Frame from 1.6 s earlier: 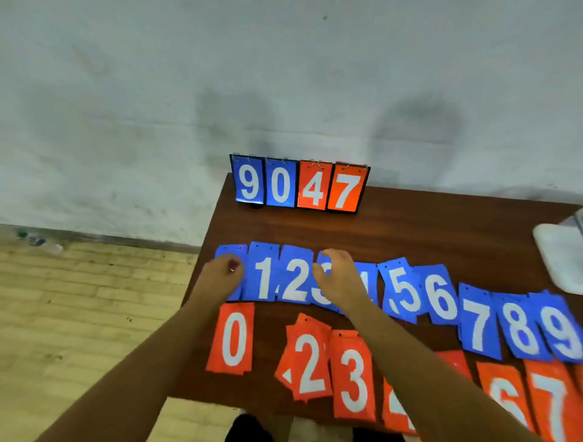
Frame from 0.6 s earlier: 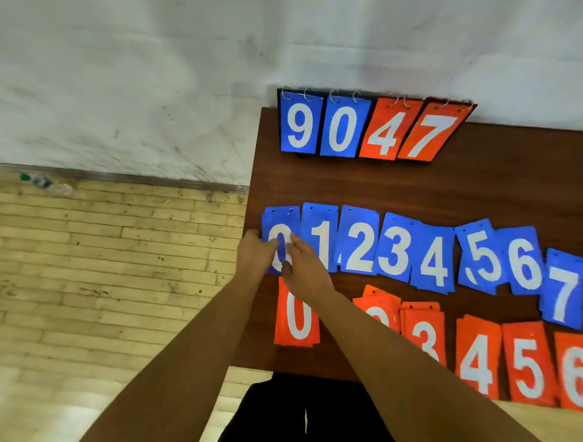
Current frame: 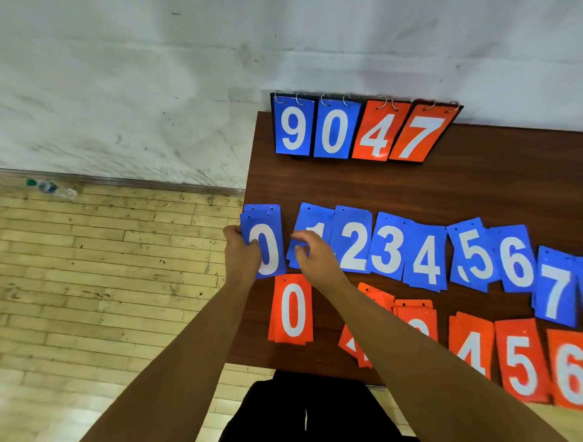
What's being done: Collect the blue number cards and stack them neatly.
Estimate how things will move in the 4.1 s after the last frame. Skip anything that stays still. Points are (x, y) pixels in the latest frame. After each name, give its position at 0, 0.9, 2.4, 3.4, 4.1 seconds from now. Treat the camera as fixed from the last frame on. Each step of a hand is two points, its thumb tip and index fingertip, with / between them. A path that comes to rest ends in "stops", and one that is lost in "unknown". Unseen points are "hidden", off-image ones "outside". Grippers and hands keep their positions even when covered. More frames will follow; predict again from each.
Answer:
blue 0 cards: (264, 241) (263, 242) (294, 276) hidden hidden
blue 1 cards: (312, 231) (308, 238) (299, 241) hidden hidden
blue 2 cards: (351, 240) (351, 240) (351, 240) (333, 237) (312, 233)
blue 3 cards: (389, 246) (389, 246) (389, 246) (389, 246) (366, 226)
left hand: (252, 242)/(244, 231) (261, 237)/(256, 227) (298, 240)/(296, 233) (337, 229)/(330, 224) (314, 225)/(308, 220)
right hand: (297, 245)/(293, 234) (312, 229)/(322, 200) (352, 230)/(360, 201) (371, 215)/(377, 203) (379, 211)/(378, 206)

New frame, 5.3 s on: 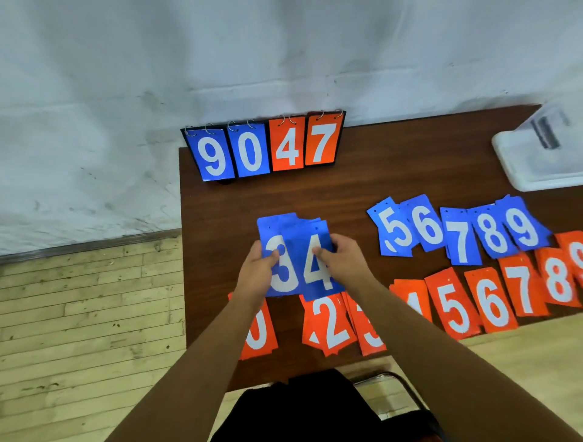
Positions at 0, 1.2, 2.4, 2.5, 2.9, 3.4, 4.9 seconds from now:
blue 4 cards: (316, 260) (395, 229) hidden hidden hidden hidden hidden
blue 5 cards: (393, 227) (373, 241) (373, 236) (368, 239) (361, 247) (373, 241) hidden
blue 6 cards: (424, 222) (424, 222) (422, 217) (416, 222) (395, 237) (407, 230) hidden
blue 7 cards: (460, 236) (460, 236) (460, 236) (460, 236) (460, 236) (460, 236) (429, 235)
left hand: (279, 246)/(278, 244) (343, 238)/(331, 234) (380, 225)/(365, 225) (375, 228)/(360, 228) (367, 235)/(352, 237) (385, 227)/(375, 227) (449, 219)/(437, 210)
right hand: (314, 245)/(315, 241) (385, 253)/(393, 231) (419, 231)/(427, 217) (413, 243)/(419, 226) (405, 245)/(418, 217) (424, 219)/(422, 214) (452, 224)/(453, 220)

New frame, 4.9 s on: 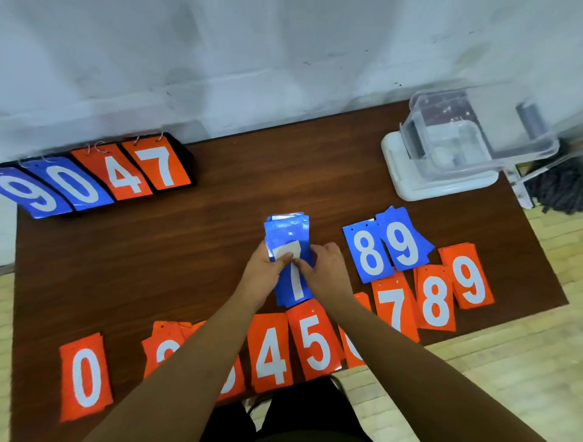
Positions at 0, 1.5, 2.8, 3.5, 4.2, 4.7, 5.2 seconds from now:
blue 8 cards: (367, 251) (318, 250) hidden hidden hidden hidden hidden
blue 9 cards: (403, 239) (403, 239) (291, 253) (264, 235) (269, 233) (267, 236) (265, 237)
left hand: (291, 250)/(285, 238) (315, 237)/(312, 229) (280, 227)/(263, 215) (256, 224)/(254, 222) (258, 239)/(248, 226) (215, 246)/(213, 239) (74, 366)/(48, 370)
right hand: (297, 255)/(309, 246) (351, 233)/(363, 226) (298, 247)/(296, 239) (287, 242)/(281, 229) (272, 237)/(283, 224) (269, 237)/(282, 223) (142, 322)/(153, 300)

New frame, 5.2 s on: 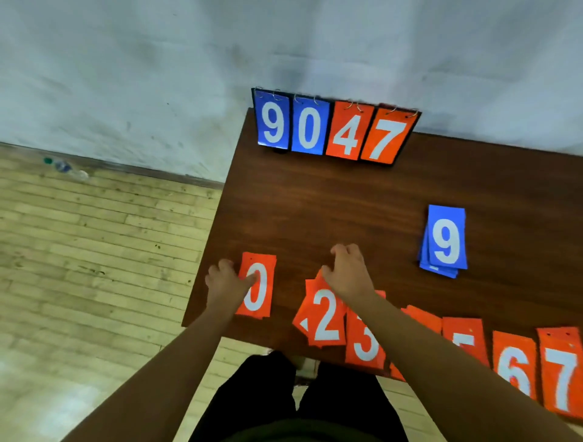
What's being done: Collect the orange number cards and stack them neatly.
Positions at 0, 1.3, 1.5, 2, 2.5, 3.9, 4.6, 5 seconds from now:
orange 0 cards: (256, 285) (302, 274) (312, 275) hidden hidden hidden hidden hidden
orange 2 cards: (321, 312) (323, 295) (337, 299) (316, 311) (302, 313) hidden hidden hidden
orange 3 cards: (366, 335) (366, 335) (366, 335) (360, 330) (359, 304) (420, 286) (390, 305) (356, 309)
left hand: (257, 274)/(232, 268) (309, 276)/(307, 268) (332, 291)/(319, 275) (309, 302)/(297, 295) (301, 300)/(283, 295) (341, 286)/(327, 279) (402, 293)/(384, 287) (363, 297)/(351, 289)
right hand: (325, 265)/(333, 251) (333, 267)/(336, 254) (355, 268)/(360, 257) (376, 321)/(378, 287) (373, 298)/(372, 274) (439, 289)/(440, 288) (409, 299)/(408, 292) (420, 338)/(427, 301)

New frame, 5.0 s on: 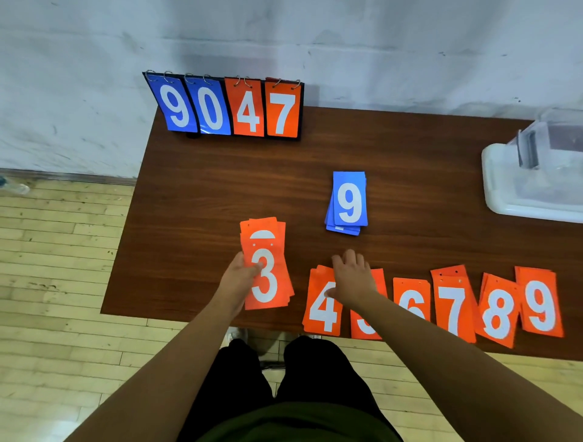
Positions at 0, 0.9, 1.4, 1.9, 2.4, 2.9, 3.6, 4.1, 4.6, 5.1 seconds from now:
orange 4 cards: (323, 302) (303, 273) (305, 272) (281, 264) hidden hidden hidden hidden hidden hidden
orange 5 cards: (367, 314) (367, 314) (367, 314) (340, 272) (310, 242) (339, 251) (357, 284) hidden hidden hidden
orange 6 cards: (412, 301) (412, 301) (412, 301) (412, 301) (412, 301) (416, 315) (437, 289) (458, 295) (414, 302) (423, 281)
orange 7 cards: (454, 303) (454, 303) (454, 303) (454, 303) (454, 303) (454, 303) (454, 303) (454, 303) (450, 306) (457, 286)
left hand: (265, 258)/(258, 254) (308, 267)/(295, 251) (306, 266)/(292, 256) (281, 260)/(270, 250) (310, 243)/(306, 235) (335, 254)/(329, 243) (351, 290)/(343, 277) (453, 285)/(427, 272) (407, 294)/(388, 285) (417, 274)/(395, 259)
right hand: (327, 292)/(335, 258) (311, 251)/(314, 232) (368, 291)/(368, 255) (348, 257)/(347, 246) (333, 233)/(354, 224) (397, 291)/(408, 269) (434, 277)/(432, 263) (452, 266)/(449, 252) (455, 292)/(454, 260) (466, 271)/(454, 258)

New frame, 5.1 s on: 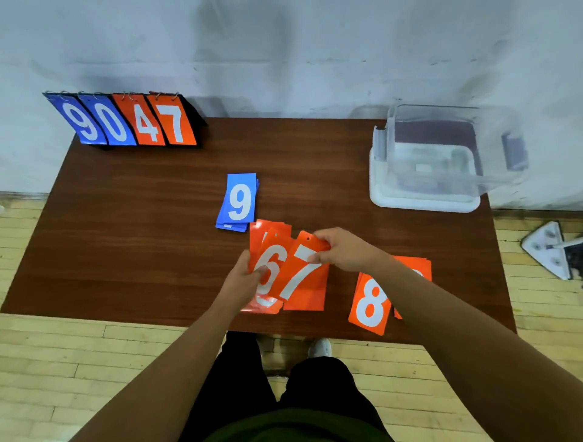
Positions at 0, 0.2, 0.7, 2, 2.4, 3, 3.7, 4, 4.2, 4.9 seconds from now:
orange 6 cards: (268, 267) (289, 245) hidden hidden hidden hidden hidden hidden hidden hidden
orange 7 cards: (302, 271) (305, 265) (323, 273) hidden hidden hidden hidden hidden hidden hidden
orange 8 cards: (371, 303) (371, 303) (372, 298) (337, 267) (327, 265) hidden hidden hidden hidden hidden
orange 9 cards: (414, 273) (414, 273) (414, 273) (412, 289) (396, 286) (348, 270) (326, 261) (315, 251) (314, 243) (306, 250)
left hand: (268, 261)/(259, 250) (291, 248)/(286, 242) (317, 268)/(307, 252) (339, 265)/(324, 254) (331, 263)/(315, 252) (338, 258)/(333, 251) (308, 251)/(312, 240) (301, 261)/(308, 242) (301, 240)/(309, 232) (304, 253)/(309, 241)
right hand: (306, 256)/(305, 246) (309, 248)/(316, 234) (368, 280)/(382, 254) (408, 275)/(445, 271) (402, 283)/(419, 280) (346, 267)/(354, 258) (339, 263)/(338, 249) (328, 259)/(329, 243) (331, 246)/(330, 242) (323, 256)/(317, 245)

